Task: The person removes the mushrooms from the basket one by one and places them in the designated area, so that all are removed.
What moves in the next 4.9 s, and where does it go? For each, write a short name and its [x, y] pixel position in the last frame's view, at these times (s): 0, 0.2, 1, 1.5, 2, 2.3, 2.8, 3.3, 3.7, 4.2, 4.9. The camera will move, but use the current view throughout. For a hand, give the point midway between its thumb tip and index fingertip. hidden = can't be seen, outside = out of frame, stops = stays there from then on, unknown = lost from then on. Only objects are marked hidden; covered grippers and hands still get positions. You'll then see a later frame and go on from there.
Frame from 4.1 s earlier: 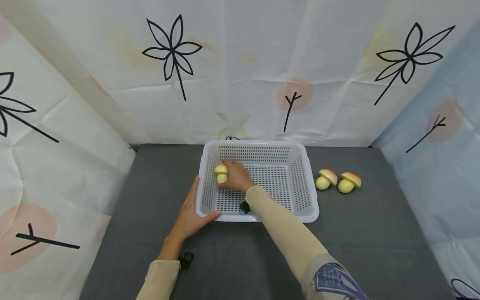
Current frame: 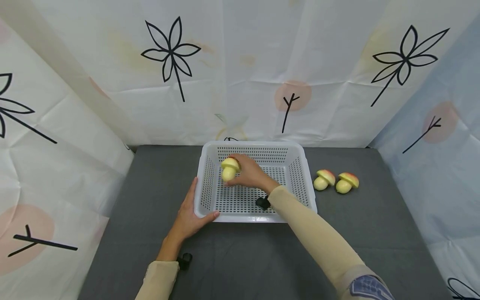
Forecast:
yellow toy mushroom with reddish cap: [229, 168] [232, 169] [257, 170] [275, 168] [293, 166] [303, 165] [325, 165] [350, 165] [363, 168] [376, 173] [372, 187]
right hand: [225, 172] [228, 173] [252, 173] [271, 170] [291, 169] [300, 167] [323, 167] [349, 165] [362, 167] [376, 172] [373, 187]

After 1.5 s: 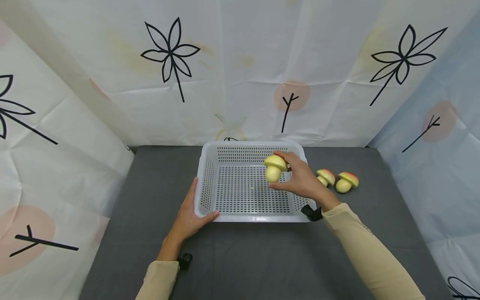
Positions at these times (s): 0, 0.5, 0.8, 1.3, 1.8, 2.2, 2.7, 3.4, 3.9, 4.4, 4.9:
yellow toy mushroom with reddish cap: [275, 167] [293, 166] [302, 165] [324, 164] [349, 164] [363, 167] [376, 172] [371, 187] [369, 184] stops
right hand: [271, 170] [290, 168] [299, 166] [322, 166] [348, 164] [361, 166] [375, 171] [372, 186] [370, 183] stops

